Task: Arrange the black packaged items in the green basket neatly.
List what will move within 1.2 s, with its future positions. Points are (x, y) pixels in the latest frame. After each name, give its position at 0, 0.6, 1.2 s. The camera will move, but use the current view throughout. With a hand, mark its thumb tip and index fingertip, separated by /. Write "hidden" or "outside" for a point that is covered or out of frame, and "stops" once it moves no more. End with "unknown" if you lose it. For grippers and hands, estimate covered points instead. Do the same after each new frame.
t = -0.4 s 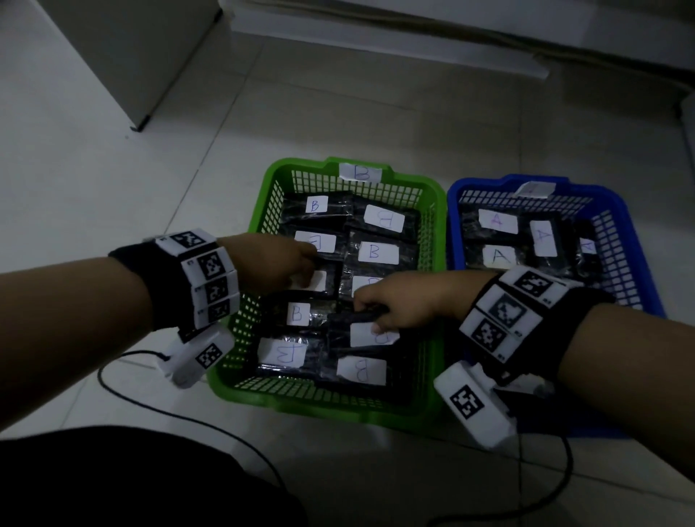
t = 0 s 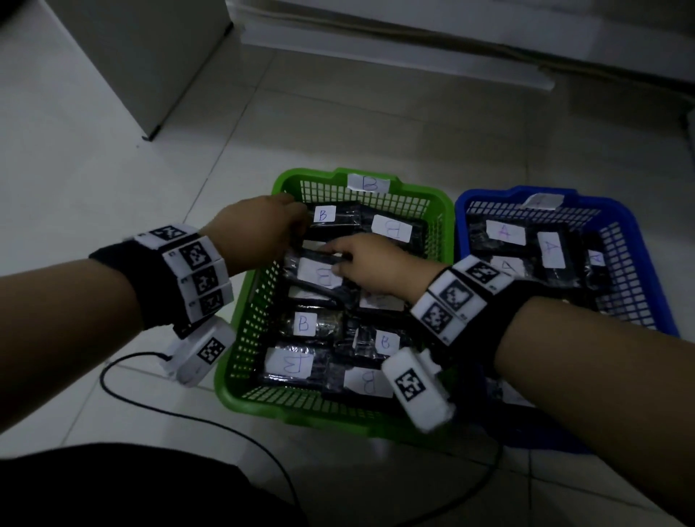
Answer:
black wrapped package with white B label: (320, 275) (305, 288) (314, 289)
left hand: (291, 233)/(306, 227) (302, 289)/(310, 267) (297, 334)/(307, 327)
right hand: (331, 269)/(316, 248) (338, 277)/(336, 255) (377, 322)/(372, 291)

